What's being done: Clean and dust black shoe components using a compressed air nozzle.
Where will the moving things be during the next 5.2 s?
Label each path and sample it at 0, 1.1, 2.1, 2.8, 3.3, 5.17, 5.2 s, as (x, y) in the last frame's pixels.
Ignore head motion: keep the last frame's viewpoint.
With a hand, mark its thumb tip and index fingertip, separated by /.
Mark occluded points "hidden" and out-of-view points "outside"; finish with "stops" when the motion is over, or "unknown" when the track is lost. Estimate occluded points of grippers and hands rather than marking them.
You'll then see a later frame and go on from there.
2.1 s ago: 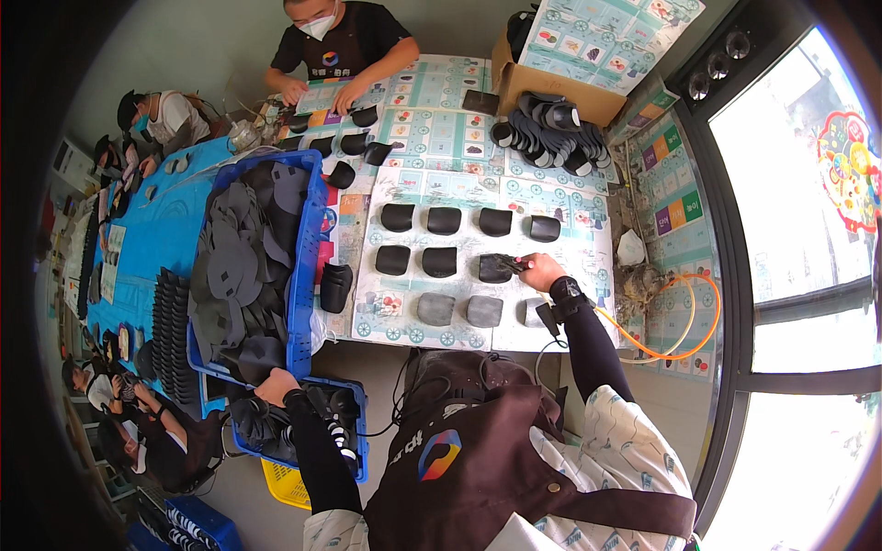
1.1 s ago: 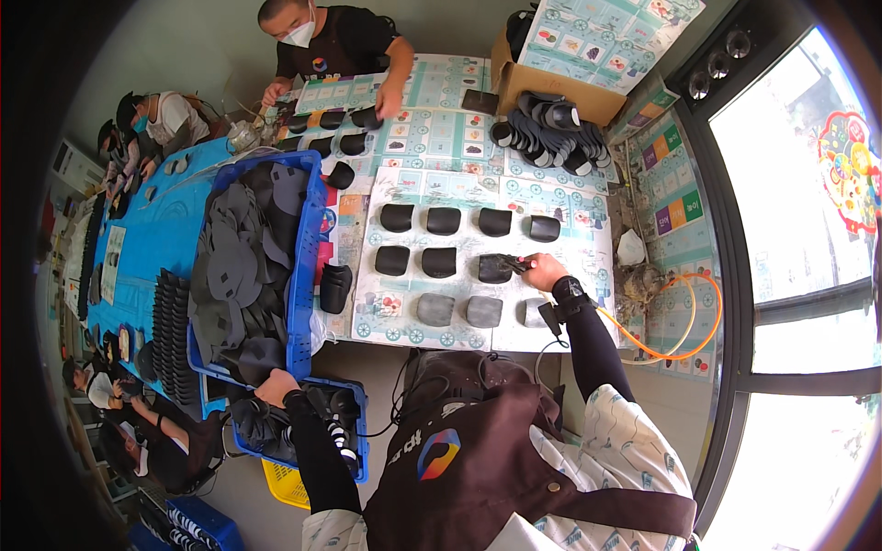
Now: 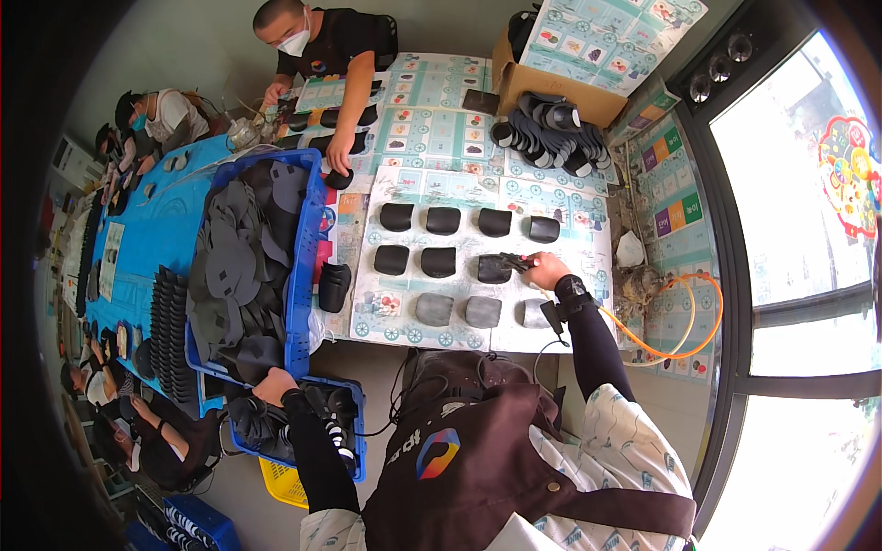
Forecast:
black and red spray gun with orange hose: (518, 262) (521, 268) (512, 268) (518, 271) (531, 270) (511, 280) (510, 280)
right hand: (526, 264)/(526, 266) (528, 270)/(527, 268) (523, 271)/(517, 267) (527, 274)/(522, 270) (532, 278)/(535, 271) (519, 285)/(516, 281) (519, 285)/(515, 280)

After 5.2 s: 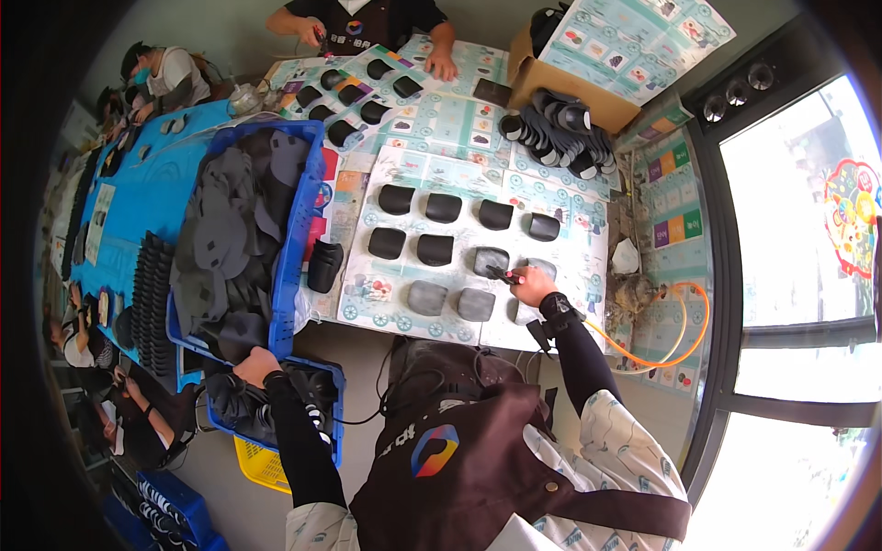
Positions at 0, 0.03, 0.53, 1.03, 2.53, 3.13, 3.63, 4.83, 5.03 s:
black and red spray gun with orange hose: (507, 275) (506, 276) (509, 278) (514, 275) (523, 260) (508, 237) (498, 230) (508, 232) (508, 230)
left hand: (252, 350)/(243, 362) (252, 350)/(242, 362) (252, 349)/(244, 361) (252, 351)/(243, 363) (251, 353)/(243, 366) (249, 367)/(240, 382) (248, 378)/(239, 391) stops
right hand: (516, 281)/(512, 277) (515, 281)/(511, 276) (518, 282)/(515, 278) (523, 278)/(520, 275) (533, 262)/(529, 263) (520, 237)/(516, 236) (509, 230)/(509, 230) (528, 235)/(530, 239) (524, 236)/(530, 237)

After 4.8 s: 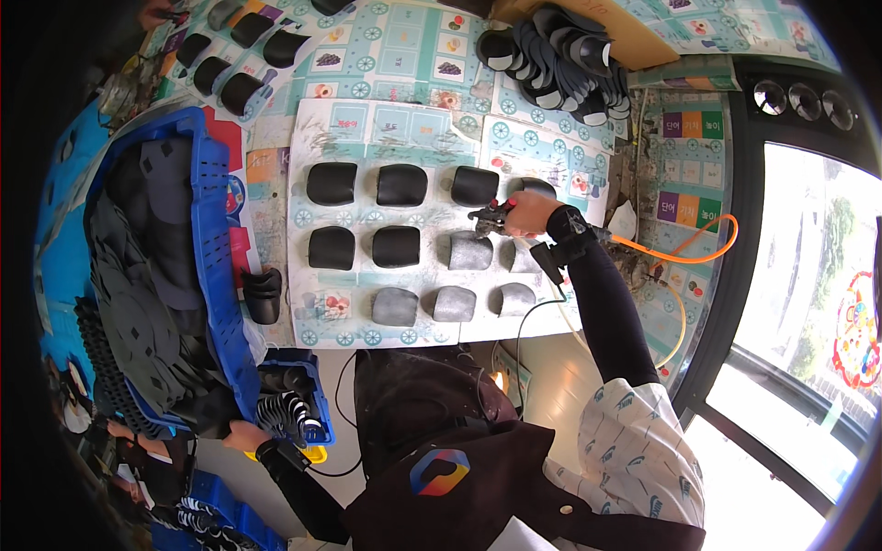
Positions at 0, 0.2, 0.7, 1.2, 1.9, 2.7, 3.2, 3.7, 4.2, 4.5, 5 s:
black and red spray gun with orange hose: (492, 216) (492, 214) (504, 218) (511, 223) (492, 220) (495, 224) (521, 232) (511, 272) (441, 266) (443, 259) (432, 253)
left hand: (231, 418)/(232, 431) (231, 419)/(232, 432) (231, 419)/(231, 431) (232, 419)/(230, 431) (230, 416)/(228, 428) (229, 415)/(225, 427) (227, 411)/(226, 423) (226, 405)/(220, 412) (229, 408)/(223, 414) stops
right hand: (519, 224)/(520, 226) (514, 226)/(521, 225) (530, 228)/(530, 228) (528, 240)/(534, 242) (513, 233)/(519, 236) (513, 235)/(519, 239) (529, 242)/(541, 248) (518, 290)/(517, 285) (447, 277)/(450, 263) (454, 267)/(453, 254) (443, 265)/(442, 248)

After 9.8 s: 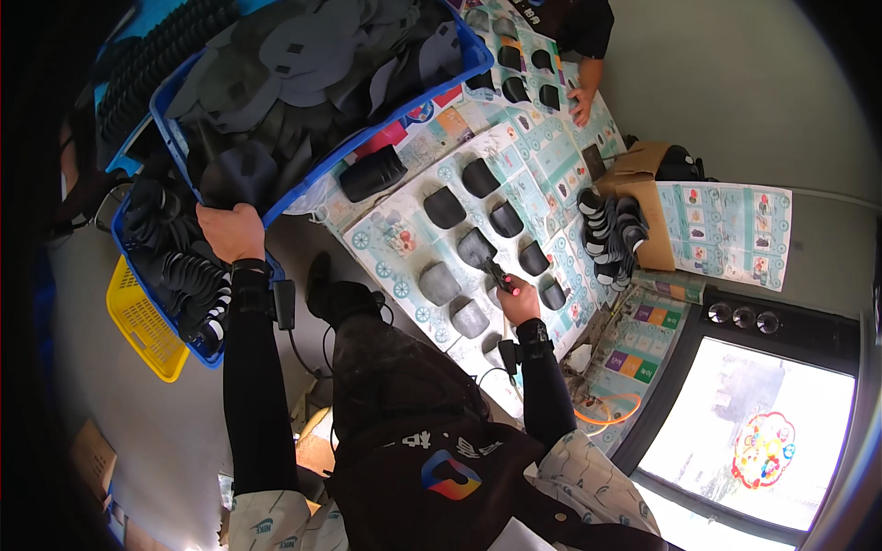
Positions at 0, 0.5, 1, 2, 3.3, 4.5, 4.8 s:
black and red spray gun with orange hose: (499, 275) (494, 279) (494, 277) (499, 270) (507, 220) (506, 220) (507, 228)
right hand: (495, 285)/(497, 277) (501, 288)/(501, 279) (500, 287)/(500, 276) (502, 276)/(501, 270) (517, 239)/(515, 244) (517, 241)/(517, 245) (519, 248)/(521, 250)

